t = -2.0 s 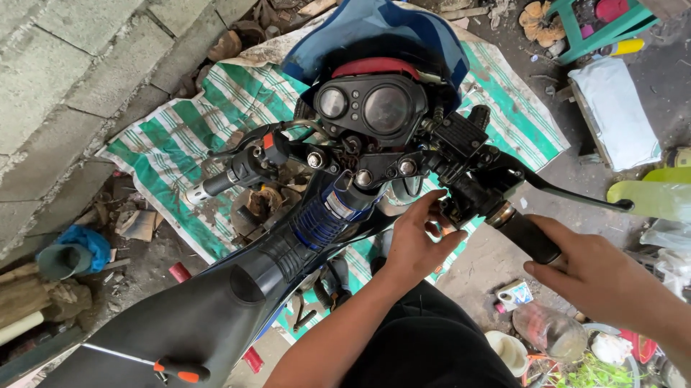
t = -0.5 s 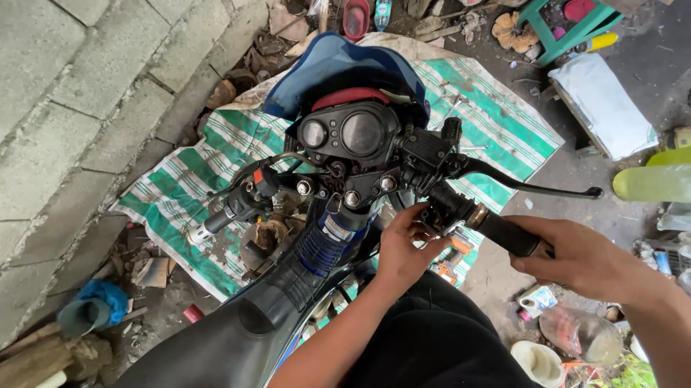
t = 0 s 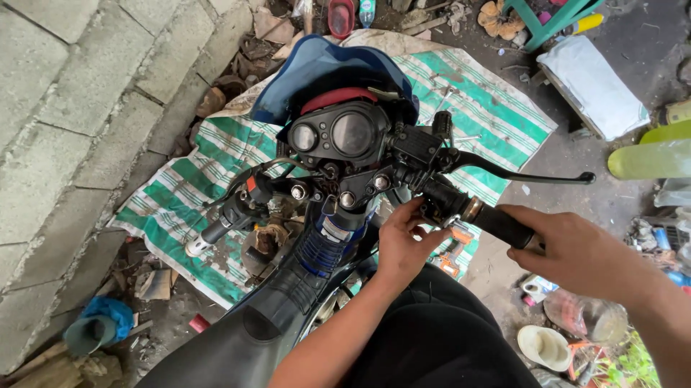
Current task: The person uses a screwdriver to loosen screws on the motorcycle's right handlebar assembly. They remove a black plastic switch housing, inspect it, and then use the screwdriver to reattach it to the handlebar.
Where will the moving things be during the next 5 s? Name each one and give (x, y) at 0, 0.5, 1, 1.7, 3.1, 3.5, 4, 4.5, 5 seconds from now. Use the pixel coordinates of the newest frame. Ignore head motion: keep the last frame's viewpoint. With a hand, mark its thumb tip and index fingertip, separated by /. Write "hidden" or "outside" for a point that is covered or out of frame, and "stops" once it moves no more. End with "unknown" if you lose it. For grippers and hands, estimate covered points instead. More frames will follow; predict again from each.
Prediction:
black plastic switch housing: (439, 202) (446, 201) (442, 207) (447, 210) (449, 206) (448, 207) (454, 206) (455, 210) (447, 212)
black throttle grip with metal ends: (504, 226) (505, 229) (515, 236) (507, 244) (512, 239) (515, 236) (539, 257) (527, 248) (529, 248)
left hand: (448, 231)/(424, 200) (435, 225)/(425, 206) (431, 229)/(441, 203) (439, 231)/(434, 229) (438, 227)/(431, 222) (437, 227)/(434, 215) (443, 229)/(415, 223) (442, 234)/(413, 226) (438, 236)/(434, 218)
right hand: (510, 252)/(491, 211) (513, 252)/(500, 202) (520, 252)/(487, 244) (514, 266)/(504, 218) (517, 260)/(495, 217) (523, 250)/(485, 237) (547, 283)/(521, 234) (536, 264)/(500, 252) (543, 247)/(507, 268)

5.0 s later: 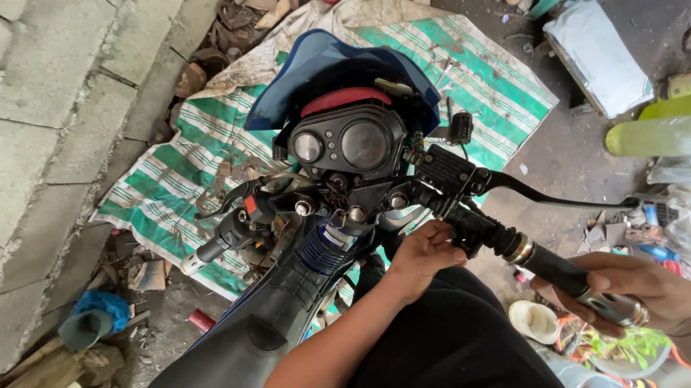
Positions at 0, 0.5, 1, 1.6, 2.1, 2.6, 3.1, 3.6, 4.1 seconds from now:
black throttle grip with metal ends: (564, 275) (542, 262) (543, 265) (553, 267) stops
left hand: (460, 256)/(454, 232) (456, 241)/(432, 234) (457, 244)/(437, 232) (441, 236)/(450, 223) (435, 211)/(430, 227) (443, 206)/(456, 215) (447, 199)/(464, 218) (444, 200)/(451, 212) (445, 192)/(455, 203)
right hand: (584, 280)/(536, 293) (550, 284)/(526, 266) (548, 290)/(528, 279) (540, 223)/(491, 225) (498, 203)/(448, 214) (493, 216)/(457, 227) (494, 208)/(461, 241) (496, 206)/(465, 207) (489, 195)/(478, 204)

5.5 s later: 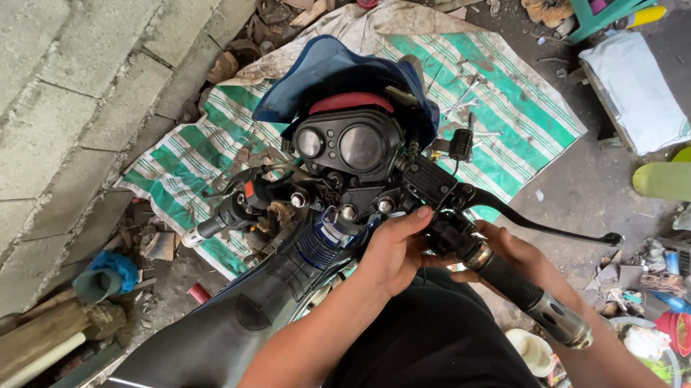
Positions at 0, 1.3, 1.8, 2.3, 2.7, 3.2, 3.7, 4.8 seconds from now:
black throttle grip with metal ends: (518, 289) (518, 284) (508, 282) (505, 278) (505, 277) (506, 280) (508, 280) (517, 295)
left hand: (430, 207)/(440, 223) (432, 210)/(439, 228) (430, 211)/(443, 229) (431, 208)/(438, 232) (429, 208)/(441, 234) (419, 217)/(448, 239) (430, 210)/(443, 233) (428, 212)/(444, 224)
right hand: (503, 226)/(450, 230) (503, 304)/(488, 288) (496, 296)/(494, 307) (490, 288)/(493, 303) (490, 286)/(493, 305) (489, 285)/(492, 302) (487, 289)/(498, 306) (549, 299)/(526, 278)

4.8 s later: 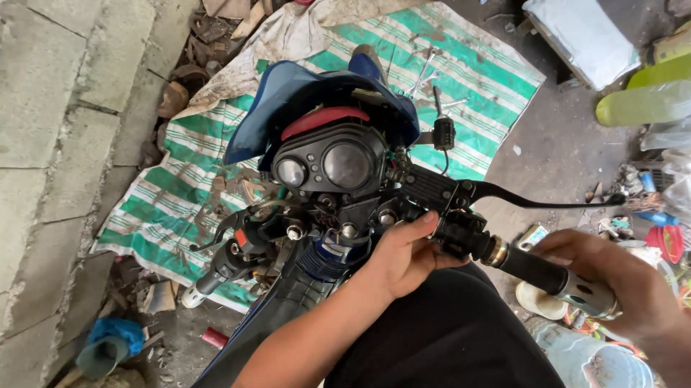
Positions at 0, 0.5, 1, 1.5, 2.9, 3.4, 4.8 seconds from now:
black throttle grip with metal ends: (542, 274) (536, 272) (538, 274) (534, 272) (541, 284) (536, 275) (507, 266)
left hand: (435, 215)/(452, 220) (433, 213)/(453, 222) (431, 213)/(452, 222) (434, 215)/(440, 228) (431, 227)/(446, 227) (430, 214)/(445, 226) (437, 207)/(451, 213)
right hand: (575, 271)/(546, 254) (543, 296)/(516, 280) (548, 291)/(524, 295) (547, 297)/(524, 260) (469, 219)/(437, 236) (500, 280)/(461, 244) (449, 249)/(462, 219)

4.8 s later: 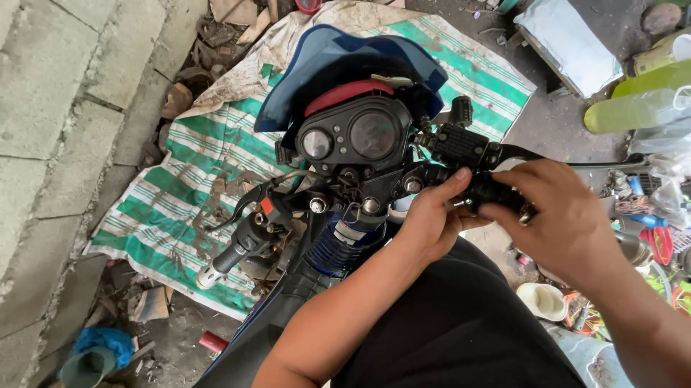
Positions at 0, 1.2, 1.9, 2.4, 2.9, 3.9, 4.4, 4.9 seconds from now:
black throttle grip with metal ends: (545, 213) (576, 222) (576, 222) (576, 222) (554, 233) (574, 224) stops
left hand: (465, 171)/(478, 179) (461, 174)/(469, 187) (457, 174)/(460, 180) (455, 173)/(464, 180) (453, 177)/(461, 186) (460, 178)/(465, 187) (463, 177)/(472, 189) (456, 178)/(463, 176)
right hand: (485, 204)/(496, 173) (524, 176)/(478, 203) (525, 171)/(479, 186) (539, 180)/(502, 216) (580, 255)/(537, 225) (535, 190)/(491, 204) (509, 187)/(461, 206) (503, 190)/(469, 196)

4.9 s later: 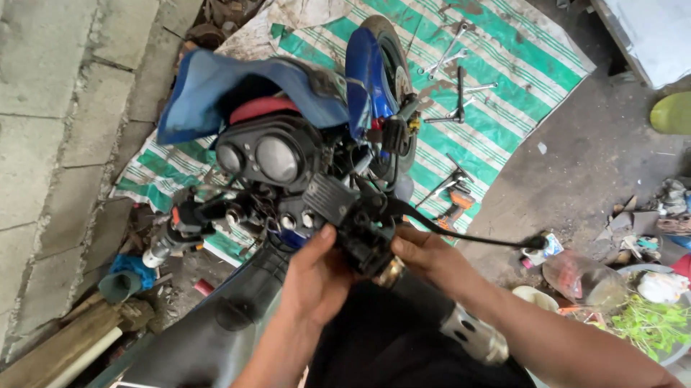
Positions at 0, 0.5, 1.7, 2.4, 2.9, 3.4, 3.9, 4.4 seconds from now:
black plastic switch housing: (365, 247) (363, 240) (371, 234) (370, 254) (360, 259) stops
black throttle grip with metal ends: (434, 304) (440, 304) (419, 266) (451, 296) (455, 307) (442, 309) (483, 318) (485, 326)
left hand: (332, 231)/(362, 220) (332, 214)/(354, 207) (368, 233)/(368, 234) (391, 274)/(339, 235) (370, 272)/(343, 239) (376, 276)/(348, 246) (360, 289)/(350, 256) (364, 275)/(349, 256)
right hand: (395, 245)/(373, 237) (371, 262)/(377, 256) (398, 233)/(375, 230) (413, 303)/(384, 262) (409, 298)/(389, 263) (386, 312)/(387, 264) (441, 329)/(440, 326) (444, 332)/(443, 313)

